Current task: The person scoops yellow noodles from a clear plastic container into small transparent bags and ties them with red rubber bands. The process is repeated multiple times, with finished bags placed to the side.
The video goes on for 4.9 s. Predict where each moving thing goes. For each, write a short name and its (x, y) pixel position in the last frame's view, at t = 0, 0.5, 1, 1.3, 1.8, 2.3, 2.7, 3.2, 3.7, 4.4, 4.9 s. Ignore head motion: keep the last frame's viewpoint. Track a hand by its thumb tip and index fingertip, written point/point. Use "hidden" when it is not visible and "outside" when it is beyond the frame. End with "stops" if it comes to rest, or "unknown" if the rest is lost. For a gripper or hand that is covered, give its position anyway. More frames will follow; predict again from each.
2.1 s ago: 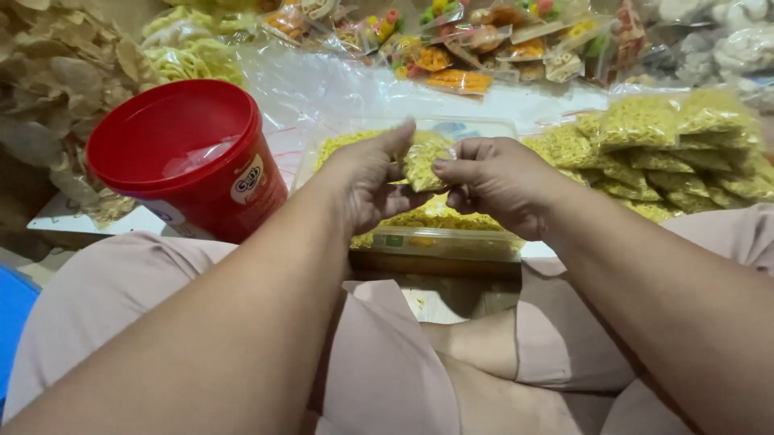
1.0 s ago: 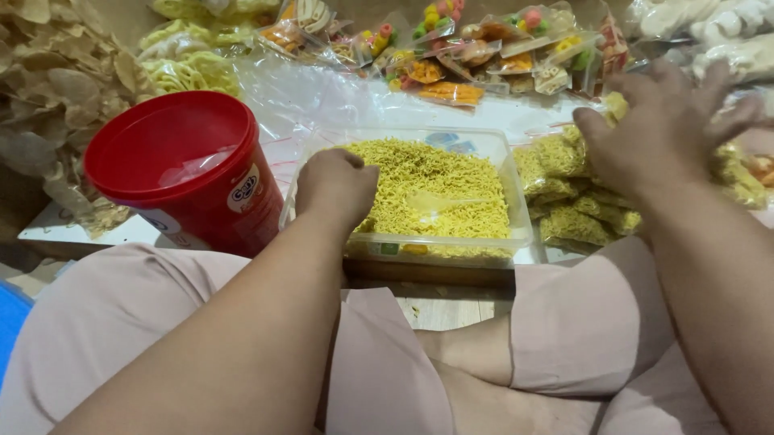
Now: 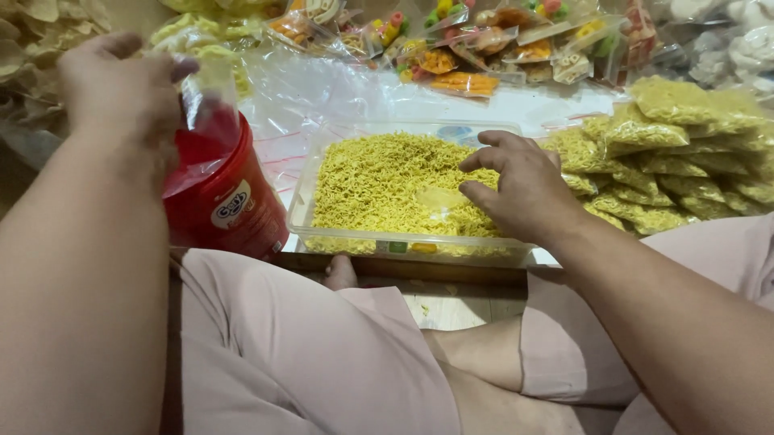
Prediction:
small clear noodle bag: (208, 99) (427, 176) (434, 185) (431, 183) (393, 154) (356, 130) (375, 171) (384, 191) (385, 173) (407, 180) (402, 156)
clear plastic spoon: (439, 199) (439, 199) (439, 199) (439, 199) (439, 199) (446, 190) (447, 199) (437, 155) (438, 200) (417, 174) (412, 151)
red plastic bucket: (215, 181) (177, 175) stops
left hand: (217, 63)/(176, 51) (390, 154)/(379, 137) (427, 186)/(428, 185) (434, 198)/(422, 186) (404, 180)/(384, 146) (373, 150)/(352, 121) (363, 195)/(358, 182) (379, 212)/(372, 206) (379, 193)/(373, 167) (410, 203)/(401, 160) (406, 185)/(392, 152)
right hand: (468, 183)/(462, 171) (457, 163)/(460, 161) (443, 181)/(444, 167) (446, 192)/(439, 192) (477, 185)/(471, 169) (470, 195)/(456, 180) (464, 186)/(465, 193) (457, 170)/(444, 162) (451, 193)/(451, 183) (440, 185)/(425, 177) (446, 154)/(425, 142)

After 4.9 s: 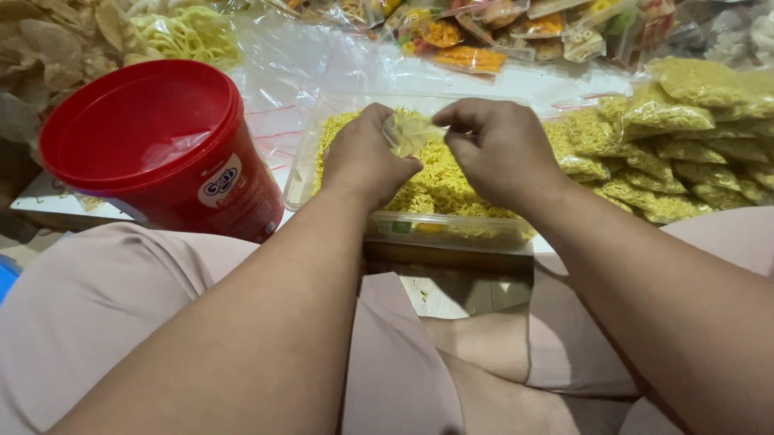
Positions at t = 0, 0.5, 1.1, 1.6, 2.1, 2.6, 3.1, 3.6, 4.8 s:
small clear noodle bag: (406, 133) (399, 145) (390, 159) (418, 158) (400, 133) (356, 89) (386, 162) (426, 155) (437, 154)
clear plastic spoon: (420, 127) (449, 180) (449, 175) (426, 151) (446, 127) (454, 183) (444, 188) (438, 157) hidden
left hand: (411, 165)/(396, 128) (379, 205)/(376, 192) (375, 177)/(380, 161) (425, 183)/(418, 152) (425, 160)/(389, 119) (385, 95)/(343, 62) (394, 185)/(380, 138) (431, 177)/(424, 135) (424, 116)/(417, 113)
right hand: (455, 132)/(433, 118) (485, 188)/(461, 189) (477, 168)/(461, 168) (450, 156)/(432, 159) (482, 137)/(464, 124) (479, 185)/(457, 176) (473, 179)/(461, 174) (463, 160)/(446, 159) (454, 151)/(437, 127)

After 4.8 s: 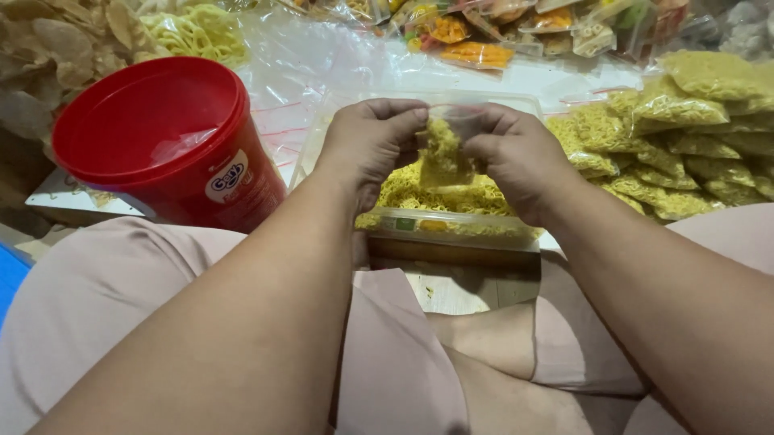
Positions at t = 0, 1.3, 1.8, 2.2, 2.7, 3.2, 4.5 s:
small clear noodle bag: (444, 151) (444, 161) (442, 163) (438, 169) (436, 160) (430, 153) (542, 161)
clear container of yellow noodles: (423, 168) (423, 168) (423, 168) (423, 168) (423, 168) (423, 168) (398, 159)
left hand: (430, 113)/(424, 110) (446, 122)/(438, 119) (447, 128)/(444, 128) (442, 135)/(440, 133) (428, 112)/(425, 120) (435, 132)/(413, 151) (419, 215)/(406, 198)
right hand: (461, 149)/(443, 124) (455, 116)/(456, 116) (453, 122)/(455, 123) (449, 128)/(450, 127) (458, 107)/(452, 119) (442, 131)/(444, 146) (551, 140)/(540, 128)

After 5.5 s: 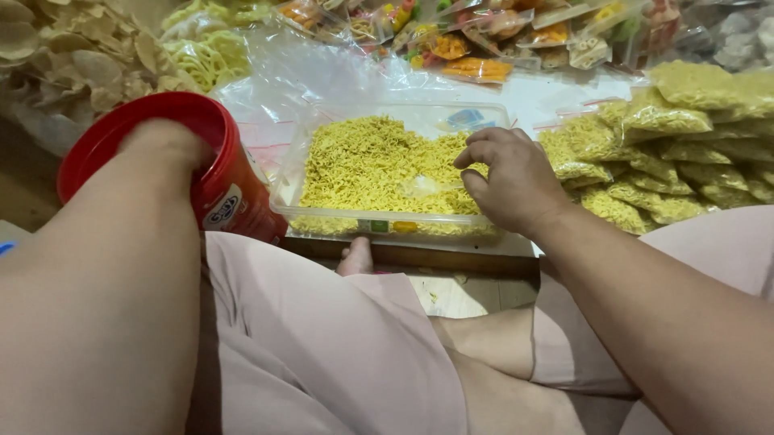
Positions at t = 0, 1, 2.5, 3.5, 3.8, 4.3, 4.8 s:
small clear noodle bag: hidden (421, 162) (394, 179) (405, 178) (378, 153) (397, 153) (361, 127)
clear plastic spoon: (426, 186) hidden (429, 193) (431, 195) (431, 184) (416, 147) (424, 119)
left hand: (179, 126)/(135, 108) (413, 115)/(407, 123) (386, 209)/(378, 202) (406, 208)/(402, 194) (361, 170)/(367, 146) (410, 185)/(391, 149) (378, 139)/(358, 124)
right hand: (468, 172)/(459, 171) (443, 157)/(439, 150) (461, 193)/(449, 188) (453, 193)/(449, 194) (450, 176)/(449, 179) (431, 144)/(432, 149) (455, 109)/(442, 119)

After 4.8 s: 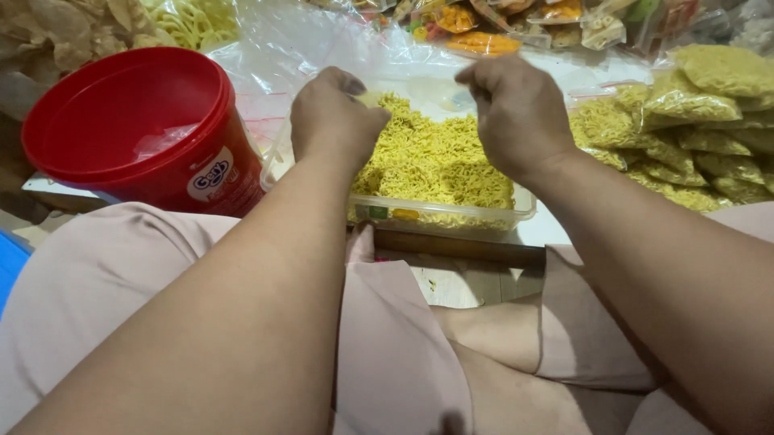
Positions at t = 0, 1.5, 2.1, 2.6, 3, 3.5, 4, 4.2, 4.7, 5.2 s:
small clear noodle bag: (366, 99) (400, 125) (367, 110) (378, 123) (401, 128) (397, 115) (421, 147) (445, 140) (433, 139) (436, 137)
clear plastic spoon: (435, 93) (415, 120) (447, 160) (430, 153) (418, 119) (413, 102) hidden hidden hidden hidden
left hand: (385, 113)/(363, 95) (419, 153)/(384, 100) (349, 142)/(359, 104) (358, 136)/(368, 124) (401, 156)/(392, 111) (422, 140)/(397, 113) (452, 81)/(436, 111) (424, 101)/(428, 98) (431, 106)/(428, 99) (417, 90)/(422, 91)
right hand: (472, 82)/(457, 93) (451, 117)/(425, 123) (498, 161)/(465, 152) (461, 158)/(454, 157) (452, 126)/(445, 123) (439, 78)/(414, 82) (414, 157)/(425, 130) (452, 128)/(447, 124) (473, 107)/(464, 109) (464, 99)/(469, 85)

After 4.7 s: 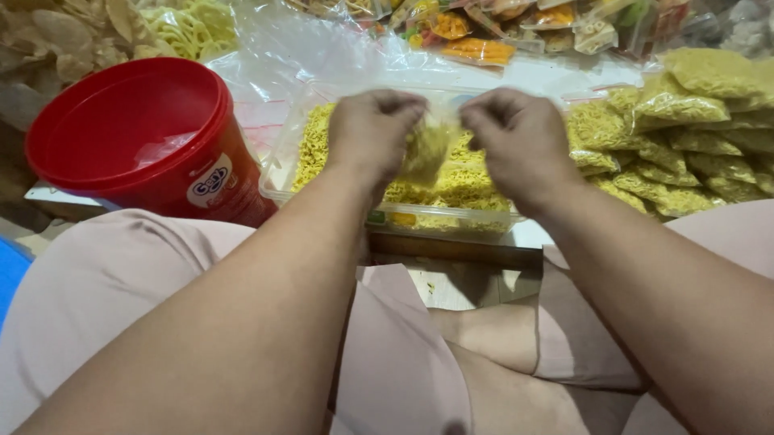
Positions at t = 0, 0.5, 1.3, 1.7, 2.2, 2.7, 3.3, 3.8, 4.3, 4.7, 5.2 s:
small clear noodle bag: (428, 145) (431, 143) (437, 147) (439, 159) (430, 149) (420, 117) (532, 115) (599, 120) stops
bunch of empty clear bags: hidden hidden hidden hidden hidden hidden hidden hidden hidden (386, 66) (430, 118)
left hand: (427, 113)/(423, 106) (412, 98)/(417, 98) (437, 115)/(433, 113) (451, 121)/(443, 122) (427, 100)/(413, 112) (376, 74)/(382, 93) (334, 65)/(343, 61) (189, 115)/(137, 80) (169, 50)/outside (350, 87)/outside (391, 116)/(390, 114)
right hand: (467, 114)/(458, 115) (458, 106)/(463, 92) (454, 110)/(455, 114) (447, 120)/(456, 126) (434, 137)/(436, 143) (441, 137)/(443, 122) (501, 121)/(527, 99) (482, 127)/(483, 119) (481, 126)/(479, 120) (470, 97)/(456, 108) (479, 116)/(481, 108)

